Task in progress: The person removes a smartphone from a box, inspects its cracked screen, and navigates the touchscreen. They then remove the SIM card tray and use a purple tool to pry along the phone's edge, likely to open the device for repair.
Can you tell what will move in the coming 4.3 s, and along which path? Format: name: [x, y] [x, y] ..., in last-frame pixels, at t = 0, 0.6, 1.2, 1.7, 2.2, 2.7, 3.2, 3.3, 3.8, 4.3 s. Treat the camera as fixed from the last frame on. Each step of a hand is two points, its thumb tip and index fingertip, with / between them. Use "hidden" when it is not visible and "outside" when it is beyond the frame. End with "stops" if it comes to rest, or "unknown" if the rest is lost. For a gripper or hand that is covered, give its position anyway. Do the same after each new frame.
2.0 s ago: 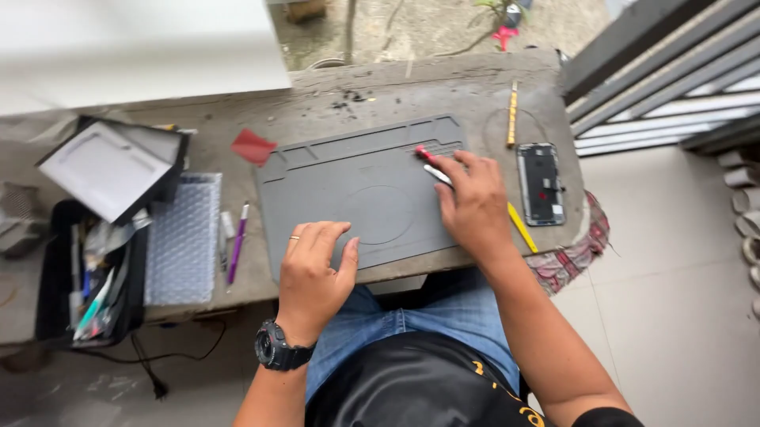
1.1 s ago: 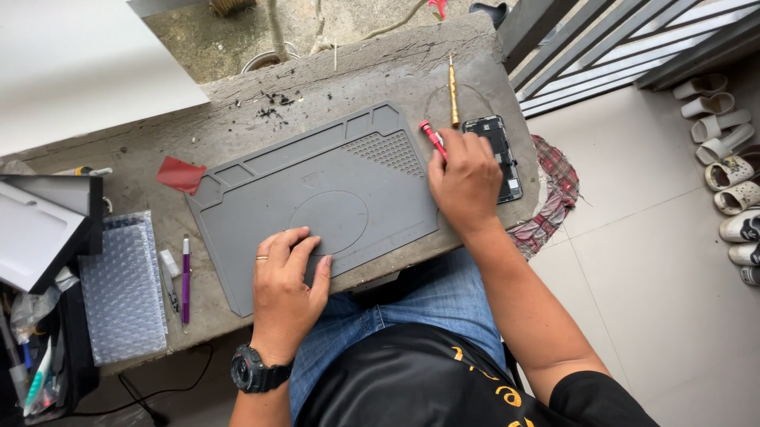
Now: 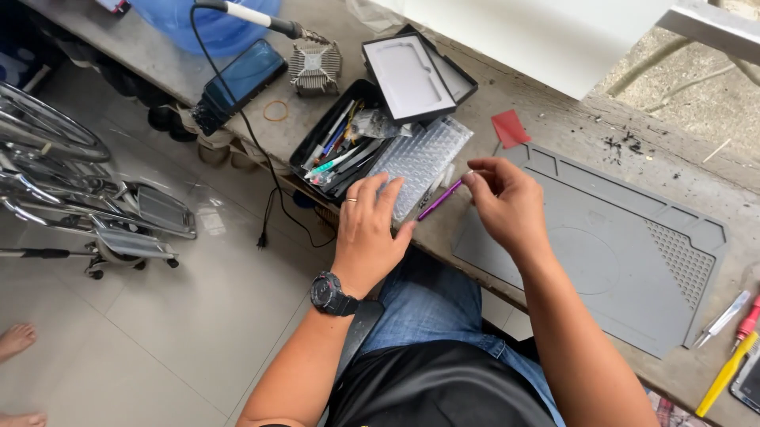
flat bubble wrap sheet: [418, 164] [413, 157] [406, 151] [402, 153] [407, 153] [462, 156] [382, 129] [310, 129] [238, 69] [240, 65]
bubble wrap pouch with a screen inside: hidden [438, 165] [453, 170] [507, 184] [517, 191] [543, 209] [547, 226] [542, 227] [540, 212] [539, 219]
left hand: [408, 224]/[400, 181] [392, 199]/[385, 177] [386, 196]/[381, 175] [392, 195]/[384, 173] [388, 192]/[389, 179] [438, 196]/[451, 196] [350, 182]/[356, 169] [292, 195]/[291, 178] [195, 91]/[181, 87] [190, 93]/[171, 83]
right hand: [469, 177]/[469, 165] [458, 137]/[473, 129] [487, 152]/[499, 126] [551, 167]/[563, 141] [560, 164]/[577, 141] [583, 177]/[603, 150] [579, 188]/[590, 166] [571, 190]/[581, 167] [562, 172]/[572, 154] [561, 175]/[573, 159]

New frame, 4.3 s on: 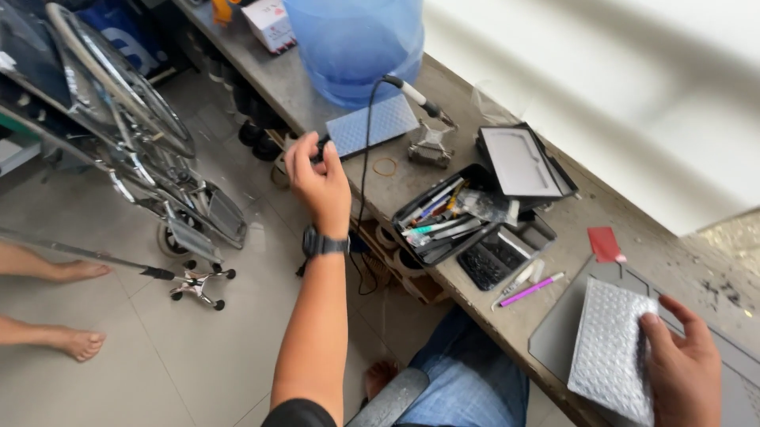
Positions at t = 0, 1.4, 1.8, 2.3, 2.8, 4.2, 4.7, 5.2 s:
blue smartphone with cracked screen: [506, 251] [506, 251] [519, 251] [552, 268] [710, 379] [727, 420] stops
bubble wrap pouch with a screen inside: [614, 350] [670, 409] [669, 410] [668, 407] outside outside stops
black box with white foam insert: [524, 164] [524, 164] [524, 164] [524, 164] [524, 164] [524, 164] [500, 167] [575, 171]
left hand: [326, 146]/[314, 135] [488, 267]/[488, 234] [495, 269]/[491, 237] [511, 282]/[507, 238] [607, 380]/[597, 306] [489, 205]/[485, 185] [490, 206]/[494, 195] [567, 225]/[570, 212]
right hand: [648, 313]/[661, 300] [712, 391]/[746, 382] [711, 393]/[742, 383] [714, 392]/[746, 380] outside [574, 194]/[570, 182] [554, 194]/[548, 190] [631, 215]/[614, 195]

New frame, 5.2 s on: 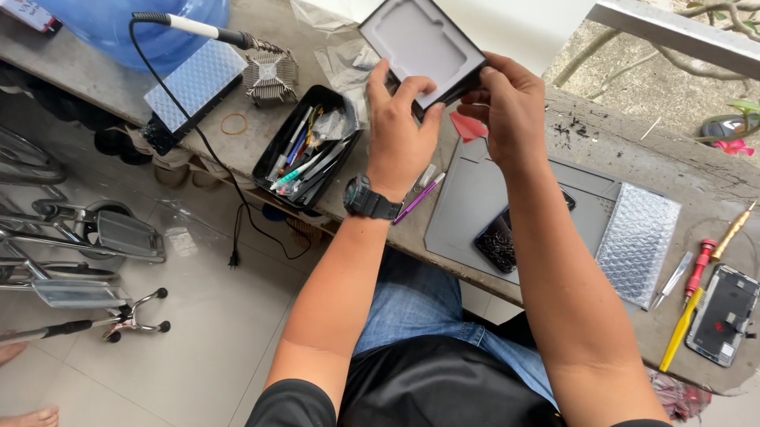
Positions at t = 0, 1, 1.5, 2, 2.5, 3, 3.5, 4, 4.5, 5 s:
blue smartphone with cracked screen: [511, 235] [511, 235] [511, 235] [511, 235] [671, 230] [713, 253] [693, 244] [625, 234] [696, 249] [732, 281]
black box with white foam insert: [423, 46] [415, 42] [390, 51] [380, 58] stops
left hand: [436, 107]/[433, 93] [428, 157]/[420, 135] [424, 156]/[413, 131] [428, 161]/[421, 136] [515, 253]/[512, 215] [530, 280]/[521, 220] [505, 244]/[502, 233] [487, 232]/[484, 229] [506, 240]/[500, 250] [492, 242]/[503, 232]
right hand: [485, 74]/[468, 60] [450, 67]/[452, 27] [422, 57]/[430, 10] [460, 86]/[474, 47] [588, 239]/[586, 230] [567, 259]/[558, 250] [555, 270]/[549, 264] [557, 270]/[562, 253] [552, 255]/[552, 239] [556, 258]/[553, 250]

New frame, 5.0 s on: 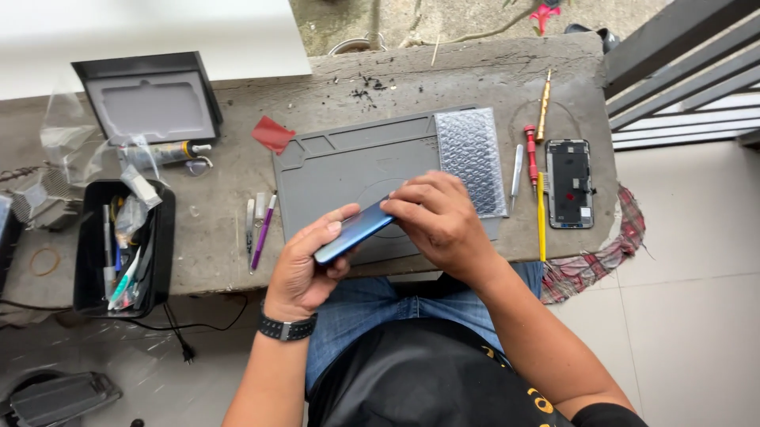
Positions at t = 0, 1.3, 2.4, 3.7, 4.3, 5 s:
blue smartphone with cracked screen: [366, 227] [367, 227] [348, 210] [343, 217] [376, 211] [385, 207]
left hand: [338, 225]/[354, 206] [354, 231]/[349, 221] [234, 241]/[238, 255] [298, 218]/[294, 225] [362, 206]/[356, 210] [377, 210]/[371, 202]
right hand: [390, 211]/[381, 207] [369, 221]/[358, 213] [370, 206]/[361, 197] [371, 209]/[361, 194] [376, 198]/[373, 193] [414, 188]/[411, 190]

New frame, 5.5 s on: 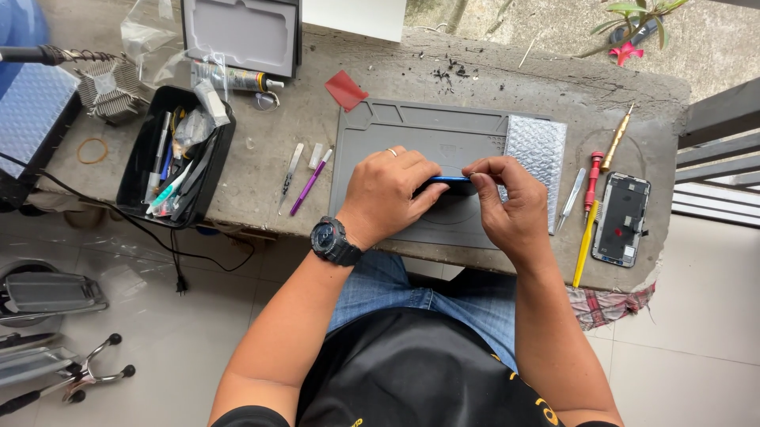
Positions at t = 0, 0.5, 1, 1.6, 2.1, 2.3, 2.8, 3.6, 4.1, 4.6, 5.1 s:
blue smartphone with cracked screen: [449, 185] [446, 184] [450, 183] [449, 183] [448, 184] [449, 183] [443, 149] [439, 166] [432, 166] [428, 151] [431, 148]
left hand: [443, 185]/[436, 175] [444, 184]/[439, 175] [444, 185]/[440, 176] [445, 185]/[440, 177] [447, 185]/[439, 177] [448, 186]/[441, 176] [435, 140]/[434, 132] [446, 165]/[435, 148] [426, 152]/[425, 142] [386, 130]/[417, 127] [387, 131]/[420, 119]
right hand: [477, 170]/[473, 173] [470, 174]/[469, 177] [471, 173]/[468, 178] [471, 173]/[469, 178] [513, 151]/[511, 154] [504, 166]/[501, 167] [492, 170]/[501, 138] [466, 174]/[468, 158] [470, 179]/[475, 176] [467, 177]/[480, 151] [460, 176]/[473, 147]

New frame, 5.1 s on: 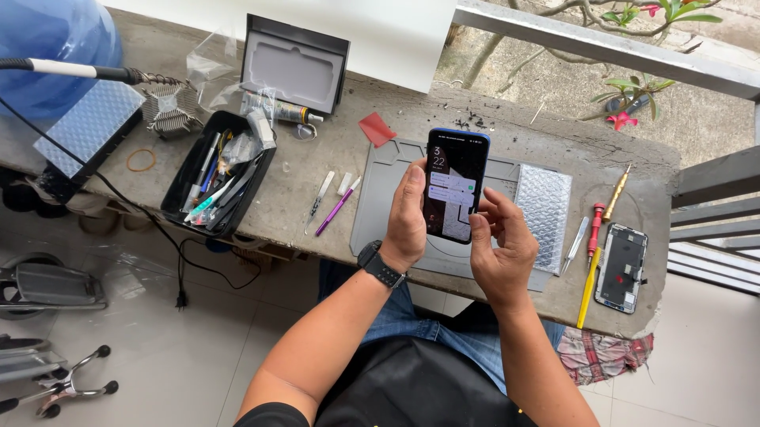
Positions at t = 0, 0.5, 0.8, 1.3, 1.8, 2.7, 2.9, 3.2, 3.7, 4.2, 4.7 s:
right hand: [477, 215]/[491, 189] [476, 216]/[491, 191] [468, 220]/[474, 200] [472, 227]/[476, 200] [480, 220]/[496, 195] [475, 220]/[487, 194] [476, 220]/[488, 194] [476, 220]/[485, 195] [479, 221]/[490, 198] [475, 221]/[485, 199] [471, 221]/[478, 199]

